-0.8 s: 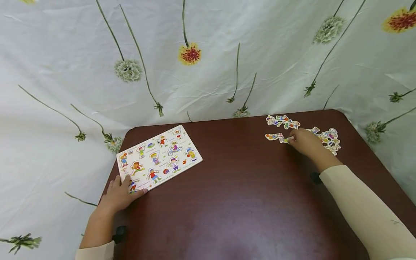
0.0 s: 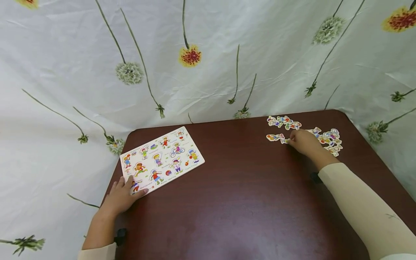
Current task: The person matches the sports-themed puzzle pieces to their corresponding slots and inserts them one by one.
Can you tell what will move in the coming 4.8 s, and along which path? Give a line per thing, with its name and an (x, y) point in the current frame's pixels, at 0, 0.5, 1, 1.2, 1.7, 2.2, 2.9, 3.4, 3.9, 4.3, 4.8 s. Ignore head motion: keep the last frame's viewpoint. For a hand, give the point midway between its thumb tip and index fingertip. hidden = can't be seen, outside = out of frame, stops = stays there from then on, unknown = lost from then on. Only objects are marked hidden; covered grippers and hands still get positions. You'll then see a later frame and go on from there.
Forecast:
sports-themed wooden puzzle board: (162, 160) (174, 160) (200, 160) (211, 161) (233, 162) (239, 161) (248, 159) stops
green-shirted athlete puzzle piece: (289, 141) (288, 140) (287, 138) (282, 139) (269, 139) (252, 139) (231, 143) stops
left hand: (132, 183) (143, 181) (165, 179) (176, 178) (196, 178) unknown
right hand: (281, 140) (280, 139) (278, 137) (273, 138) (261, 138) (245, 139) (225, 142) (222, 144) (223, 145) (224, 140) (240, 130)

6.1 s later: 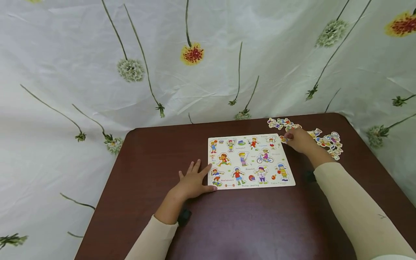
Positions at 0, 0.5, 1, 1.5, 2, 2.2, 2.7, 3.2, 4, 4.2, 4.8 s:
orange-and-blue athlete puzzle piece: (287, 139) (287, 140) (285, 137) (270, 136) (248, 137) (237, 139) (218, 142) (214, 145) stops
right hand: (277, 139) (279, 140) (276, 138) (261, 137) (238, 139) (228, 142) (210, 144) (204, 146) (204, 147) (204, 146) (212, 139)

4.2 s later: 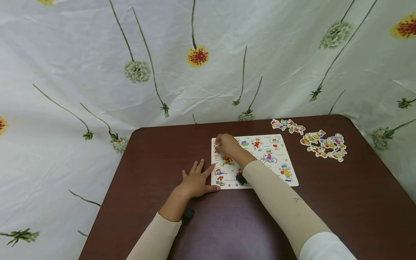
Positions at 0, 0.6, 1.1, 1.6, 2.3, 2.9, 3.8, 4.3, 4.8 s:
red soccer player puzzle piece: (317, 150) (317, 150) (317, 150) (317, 150) (317, 150) (317, 150) (316, 150) (308, 147) (292, 144)
right hand: (208, 146) (215, 139) (233, 133) (258, 131) (296, 132) (309, 141) (311, 151) (302, 146) (286, 142)

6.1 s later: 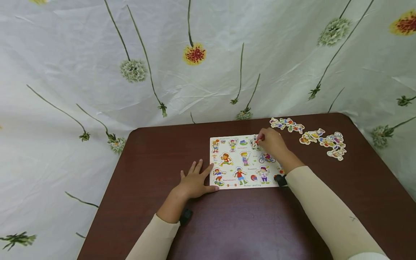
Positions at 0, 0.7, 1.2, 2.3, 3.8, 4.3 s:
right hand: (250, 141) (247, 142) (247, 142) (275, 123) (297, 139) (296, 137)

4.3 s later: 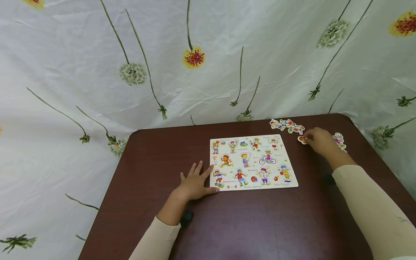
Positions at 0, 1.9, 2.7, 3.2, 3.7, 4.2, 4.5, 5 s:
yellow-shirted runner puzzle piece: (304, 139) (252, 145) (227, 155) (225, 159) stops
right hand: (296, 138) (244, 147) (220, 156) (217, 159) (216, 161) (216, 159) (219, 157) (232, 146)

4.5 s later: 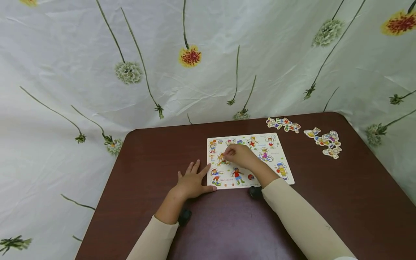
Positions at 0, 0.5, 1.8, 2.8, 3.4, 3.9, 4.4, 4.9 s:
white-and-red athlete puzzle piece: (332, 152) (332, 152) hidden (331, 152) (331, 152) (324, 148) (312, 149) (292, 144)
right hand: (216, 156) (229, 145) (291, 140) (320, 150) (324, 153) (318, 152) (301, 148) (283, 144)

